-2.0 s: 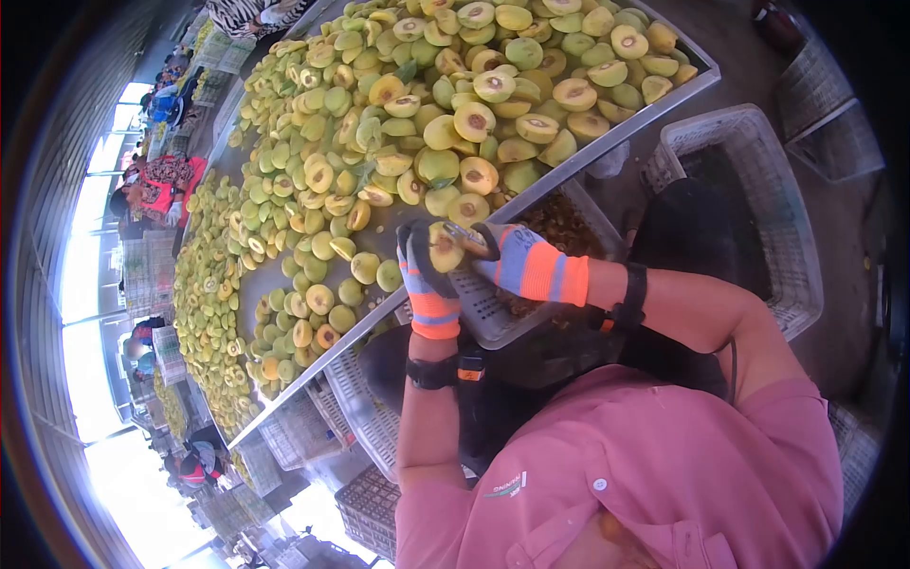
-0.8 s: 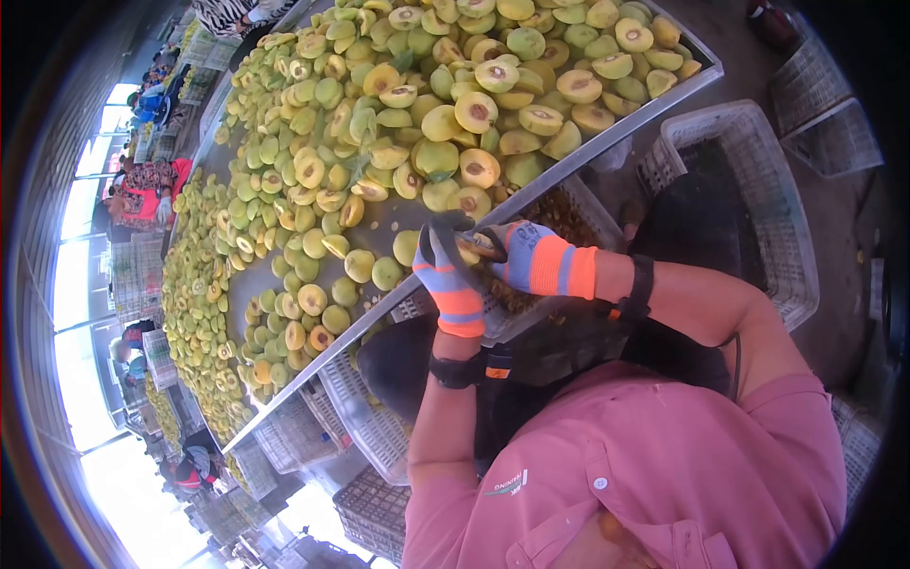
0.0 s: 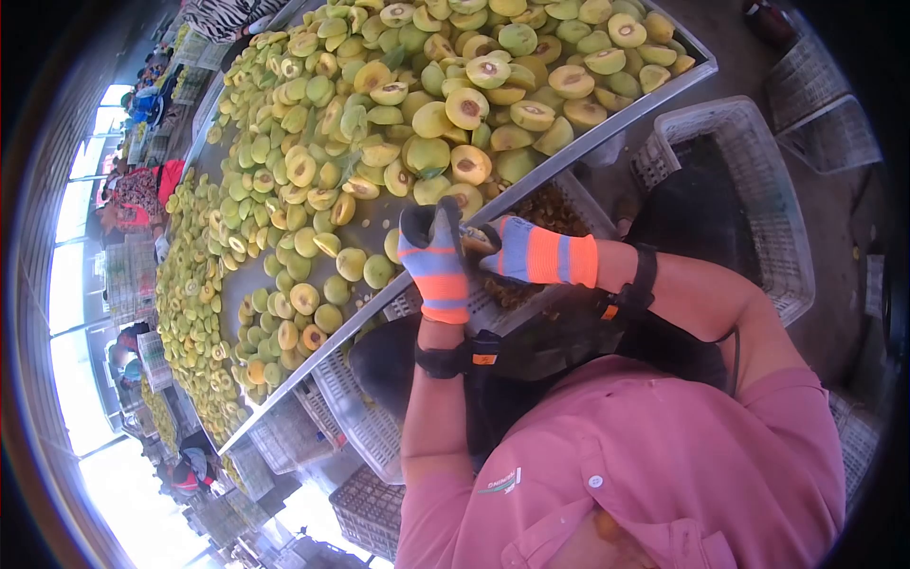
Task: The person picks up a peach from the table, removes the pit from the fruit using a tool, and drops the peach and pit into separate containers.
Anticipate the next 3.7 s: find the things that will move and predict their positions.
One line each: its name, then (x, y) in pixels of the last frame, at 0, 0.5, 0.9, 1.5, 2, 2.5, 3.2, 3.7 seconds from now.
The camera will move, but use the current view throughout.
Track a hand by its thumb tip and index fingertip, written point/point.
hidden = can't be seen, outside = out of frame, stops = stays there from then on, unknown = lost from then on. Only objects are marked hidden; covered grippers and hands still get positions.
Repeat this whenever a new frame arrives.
wooden-handled pitting tool: (476, 240) (475, 252) (480, 242) (488, 259) (498, 273) (505, 287) (500, 305) (472, 254)
yellow-green peach half: (458, 239) (452, 252) (457, 233) (459, 243) (466, 249) (341, 340) hidden hidden
yellow-green peach half: hidden hidden hidden hidden hidden hidden (291, 167) (318, 197)
left hand: (434, 203)/(447, 209) (458, 238)/(460, 210) (447, 217)/(454, 215) (452, 239)/(455, 225) (453, 240)/(463, 227) (346, 322)/(346, 312) (305, 161)/(275, 161) (312, 192)/(315, 186)
right hand: (485, 263)/(485, 254) (494, 275)/(498, 263) (489, 276)/(501, 265) (500, 289)/(505, 286) (511, 309)/(505, 306) (523, 304)/(528, 295) (519, 316)/(524, 298) (477, 274)/(485, 254)

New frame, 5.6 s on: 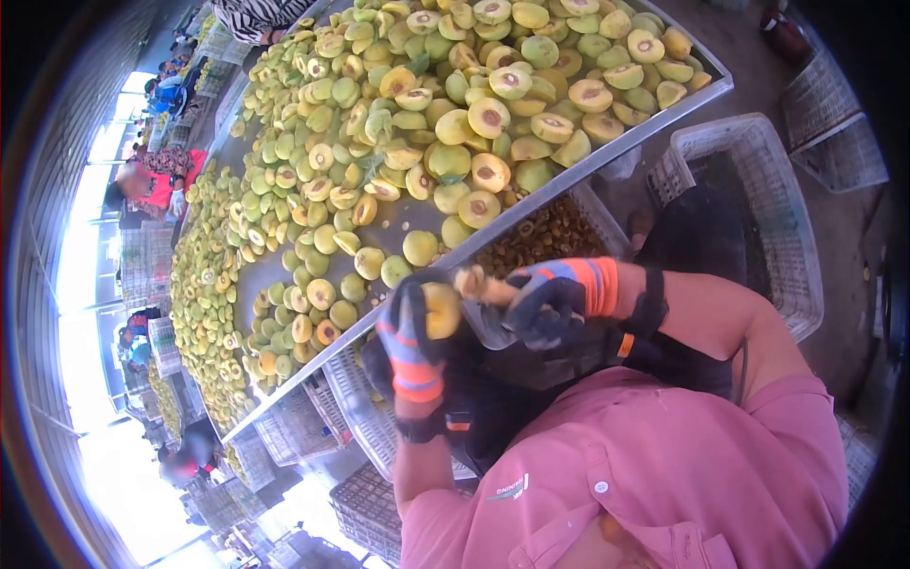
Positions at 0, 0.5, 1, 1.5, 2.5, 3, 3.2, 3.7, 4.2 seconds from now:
wooden-handled pitting tool: (488, 289) (502, 262) (501, 251) (503, 258) (501, 228) (497, 225) (512, 193) (494, 248) (493, 252)
yellow-green peach half: hidden hidden (367, 124) (387, 172) (472, 240) (479, 231) (488, 218) (455, 261) (467, 247)
green leaf: hidden hidden hidden (420, 212) (501, 268) (543, 298) hidden hidden hidden
left hand: (417, 298)/(416, 278) (361, 246)/(335, 232) (365, 120)/(358, 113) (371, 178)/(380, 161) (480, 259)/(471, 233) (533, 293)/(536, 279) (530, 290)/(519, 275) (412, 249)/(449, 235) (449, 241)/(453, 227)
right hand: (523, 333)/(511, 340) (522, 279)/(532, 268) (528, 271)/(534, 262) (525, 272)/(532, 260) (487, 254)/(487, 223) (487, 245)/(500, 216) (492, 226)/(514, 232) (496, 273)/(489, 260) (493, 279)/(498, 276)

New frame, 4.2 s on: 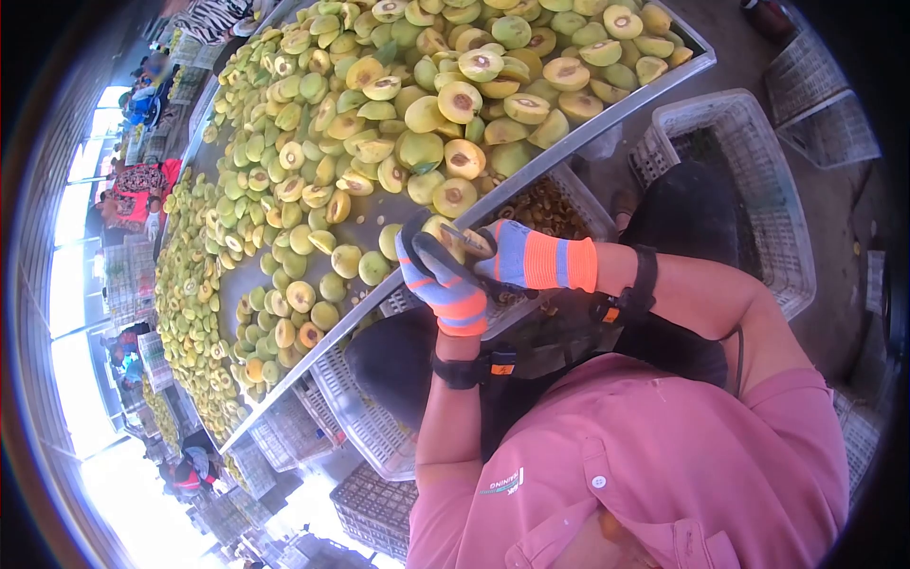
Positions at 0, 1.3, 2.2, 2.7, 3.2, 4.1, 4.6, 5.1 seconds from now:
wooden-handled pitting tool: (471, 242) (480, 256) (481, 256) (489, 253) (538, 292) (551, 280) stops
yellow-green peach half: (442, 239) (456, 245) (460, 247) (458, 249) (530, 294) (556, 280) (537, 271) (549, 271)
left hand: (422, 235)/(426, 219) (440, 237)/(443, 222) (436, 228)/(450, 221) (458, 239)/(457, 222) (527, 276)/(532, 256) (553, 262)/(551, 247) (532, 252)/(535, 247) (547, 252)/(543, 239)
right hand: (472, 270)/(478, 266) (484, 283)/(483, 269) (479, 293)/(483, 292) (497, 283)/(499, 276) (547, 346)/(532, 337) (558, 328)/(545, 305) (545, 305)/(552, 292) (544, 313)/(541, 305)

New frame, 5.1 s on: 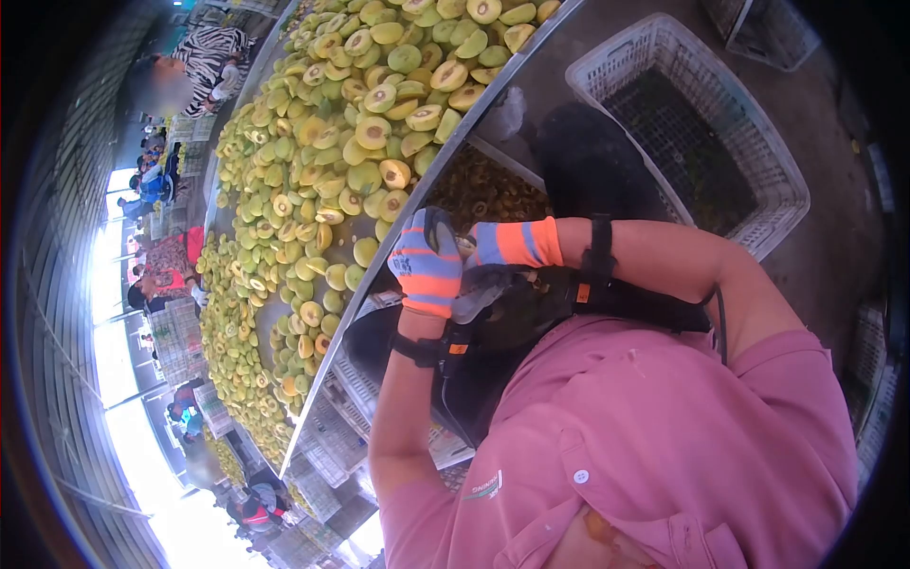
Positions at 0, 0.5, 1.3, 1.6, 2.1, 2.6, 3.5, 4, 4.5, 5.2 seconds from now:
wooden-handled pitting tool: (466, 245) (462, 255) (456, 263) (459, 292) (437, 293) (439, 243) (460, 251) (465, 259) hidden hidden
yellow-green peach half: (448, 239) (445, 238) (438, 251) (434, 258) (426, 270) (343, 307) hidden hidden hidden hidden
left hand: (439, 225)/(436, 216) (441, 241)/(444, 222) (429, 232)/(441, 228) (434, 285)/(439, 264) (408, 259)/(417, 247) (329, 309)/(330, 293) (396, 370)/(395, 363) (369, 337)/(366, 339) (368, 315)/(365, 321) (389, 377)/(384, 379)
right hand: (463, 276)/(470, 272) (480, 294)/(477, 299) (459, 297)/(452, 298) (470, 321)/(464, 330) (449, 315)/(457, 327) (432, 261)/(435, 272) (462, 283)/(466, 270) (463, 272)/(473, 274) (473, 270)/(483, 268) (484, 264)/(495, 262)

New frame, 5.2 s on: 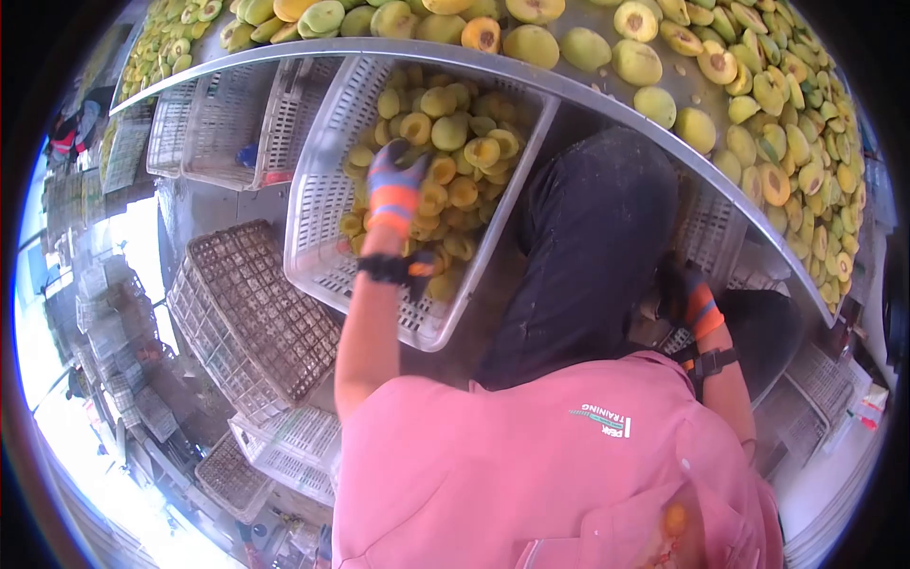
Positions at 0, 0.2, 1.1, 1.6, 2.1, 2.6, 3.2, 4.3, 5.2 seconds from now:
wooden-handled pitting tool: hidden hidden (730, 254) (782, 246) hidden hidden (776, 257) (770, 246) (767, 266)
golden-yellow peach half: (674, 38) (674, 38) (674, 38) (672, 31) (778, 257) (775, 246) (772, 235) (761, 227) (727, 265)
left hand: (428, 158)/(408, 145) (373, 227)/(357, 222) (603, 70)/(583, 58) (693, 60)/(695, 27) (783, 270)/(807, 250) (788, 226)/(777, 221) (785, 199)/(777, 208) (785, 192)/(784, 207) (452, 155)/(427, 138)
right hand: (664, 260)/(660, 263) (660, 260)/(655, 266) (720, 285)/(710, 259) (776, 263)/(766, 246) (800, 256)/(770, 252) (741, 269)/(752, 236) (765, 264)/(767, 247) (760, 260)/(770, 232) (751, 277)/(745, 266)

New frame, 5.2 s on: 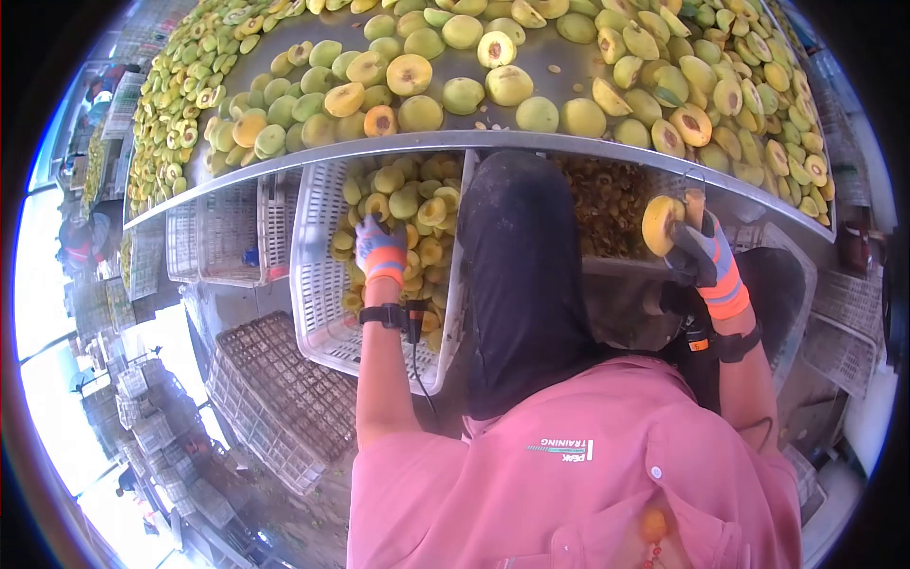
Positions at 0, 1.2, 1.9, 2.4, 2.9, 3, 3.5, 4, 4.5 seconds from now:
wooden-handled pitting tool: (694, 206) (651, 226) (718, 208) (682, 207) (660, 215) (665, 220) (670, 224) (682, 243) (662, 227)
golden-yellow peach half: (661, 226) (622, 256) (689, 209) (679, 192) (676, 201) (676, 202) (679, 209) (681, 216) (473, 228)
left hand: (401, 222)/(379, 214) (436, 315)/(436, 312) (695, 188)/(693, 176) (686, 175)/(679, 163) (680, 176)/(677, 174) (680, 181)/(679, 179) (686, 187)/(681, 179) (693, 203)/(684, 199) (472, 203)/(464, 179)
right hand: (678, 226)/(672, 218) (636, 252)/(632, 240) (705, 226)/(687, 205) (675, 237)/(672, 223) (661, 247)/(664, 233) (667, 253)/(670, 239) (665, 248)/(667, 234) (676, 273)/(665, 269) (656, 256)/(654, 252)

